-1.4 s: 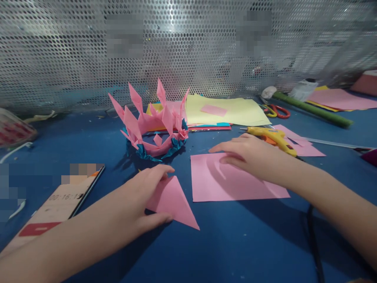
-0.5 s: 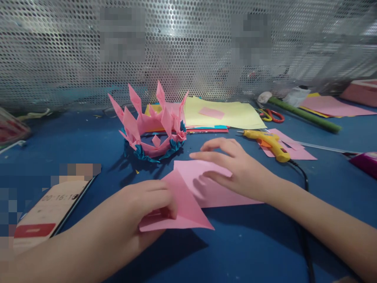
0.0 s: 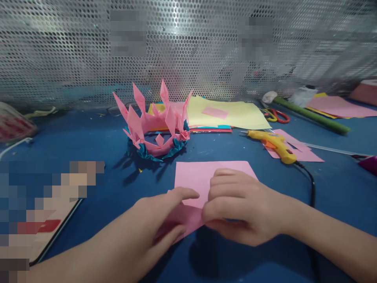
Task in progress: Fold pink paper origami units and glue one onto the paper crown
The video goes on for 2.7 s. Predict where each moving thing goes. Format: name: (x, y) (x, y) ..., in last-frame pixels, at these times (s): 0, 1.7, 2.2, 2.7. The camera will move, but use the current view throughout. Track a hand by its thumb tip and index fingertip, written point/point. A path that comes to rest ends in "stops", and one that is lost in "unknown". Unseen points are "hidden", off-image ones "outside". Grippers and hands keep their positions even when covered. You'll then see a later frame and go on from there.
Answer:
folded pink origami paper: (187, 215) (190, 217) (200, 214) (184, 207)
right hand: (206, 217)/(206, 225) (205, 211)/(179, 198) (207, 199)/(206, 201) (208, 215)/(196, 213)

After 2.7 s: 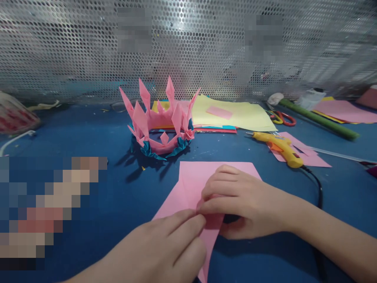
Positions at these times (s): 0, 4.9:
right hand: (213, 218)/(200, 215) (235, 218)/(198, 214)

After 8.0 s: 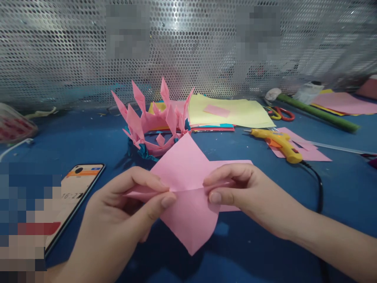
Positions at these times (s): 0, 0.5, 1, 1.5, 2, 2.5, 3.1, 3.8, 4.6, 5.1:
folded pink origami paper: (188, 192) (198, 198) (194, 206) (194, 213) (194, 219) (197, 223) (193, 223) (193, 220) (200, 243) (205, 239)
left hand: (185, 180)/(168, 172) (183, 203)/(181, 194) (178, 211)/(183, 216) (180, 211)/(190, 217) (187, 209)/(195, 215) (184, 215)/(193, 227) (190, 215)/(197, 223) (189, 210)/(197, 222) (190, 242)/(191, 271) (197, 226)/(187, 261)
right hand: (204, 200)/(208, 185) (204, 209)/(207, 189) (195, 206)/(197, 201) (196, 205)/(198, 209) (195, 217)/(193, 218) (198, 223)/(196, 227) (199, 223)/(196, 224) (188, 216)/(205, 223) (196, 233)/(209, 251) (192, 220)/(200, 231)

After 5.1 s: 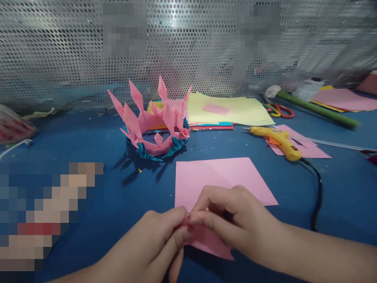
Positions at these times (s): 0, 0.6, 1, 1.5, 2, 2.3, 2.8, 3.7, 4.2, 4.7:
folded pink origami paper: (203, 237) (192, 193) (191, 196) (186, 202) (182, 209) (182, 209) (185, 206) (184, 212) (184, 215) (196, 244)
left hand: (195, 224)/(186, 259) (193, 210)/(187, 211) (184, 225)/(199, 202) (199, 197)/(192, 231) (198, 200)/(192, 228) (201, 206)/(196, 229) (198, 207)/(192, 228) (204, 234)/(195, 238) (193, 233)/(194, 243) (203, 239)/(193, 262)
right hand: (190, 218)/(198, 229) (201, 178)/(196, 189) (200, 176)/(197, 190) (198, 196)/(189, 189) (200, 204)/(183, 200) (219, 220)/(180, 211) (193, 204)/(199, 209) (187, 209)/(189, 197) (184, 212)/(183, 212) (183, 222)/(188, 238)

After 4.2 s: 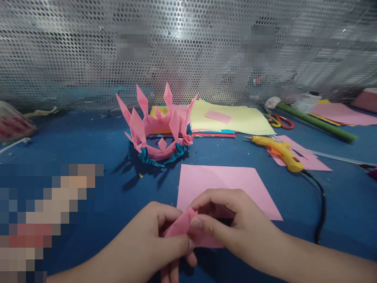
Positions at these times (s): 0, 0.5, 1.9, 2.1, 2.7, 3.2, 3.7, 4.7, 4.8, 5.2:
folded pink origami paper: (187, 226) (201, 259) (190, 206) (187, 207) (184, 215) (183, 219) (188, 219) (190, 212) (190, 214) (188, 221)
left hand: (196, 247)/(197, 258) (207, 254)/(197, 279) (205, 208)/(194, 210) (205, 210)/(192, 217) (198, 202)/(197, 228) (203, 212)/(197, 238) (197, 207)/(196, 237) (206, 228)/(202, 239) (206, 229)/(204, 245) (188, 194)/(190, 190)
right hand: (188, 223)/(186, 223) (188, 234)/(193, 253) (200, 207)/(202, 201) (204, 205)/(196, 208) (202, 228)/(189, 231) (202, 248)/(187, 244) (183, 229)/(202, 230) (194, 222)/(223, 235) (195, 220)/(219, 237) (213, 232)/(200, 241)

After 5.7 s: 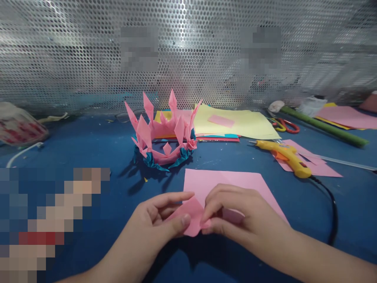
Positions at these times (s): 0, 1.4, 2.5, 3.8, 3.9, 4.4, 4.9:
folded pink origami paper: (193, 216) (207, 235) (201, 212) (203, 237) (203, 238) (204, 230) (207, 232)
left hand: (197, 214)/(191, 197) (205, 229)/(197, 221) (202, 208)/(182, 216) (208, 227)/(204, 237) (211, 236)/(203, 237) (205, 212)/(202, 222) (208, 233)/(202, 232)
right hand: (197, 220)/(202, 229) (199, 222)/(215, 231) (208, 214)/(202, 218) (217, 227)/(191, 232) (216, 229)/(192, 236) (209, 214)/(196, 212) (208, 219)/(198, 223)

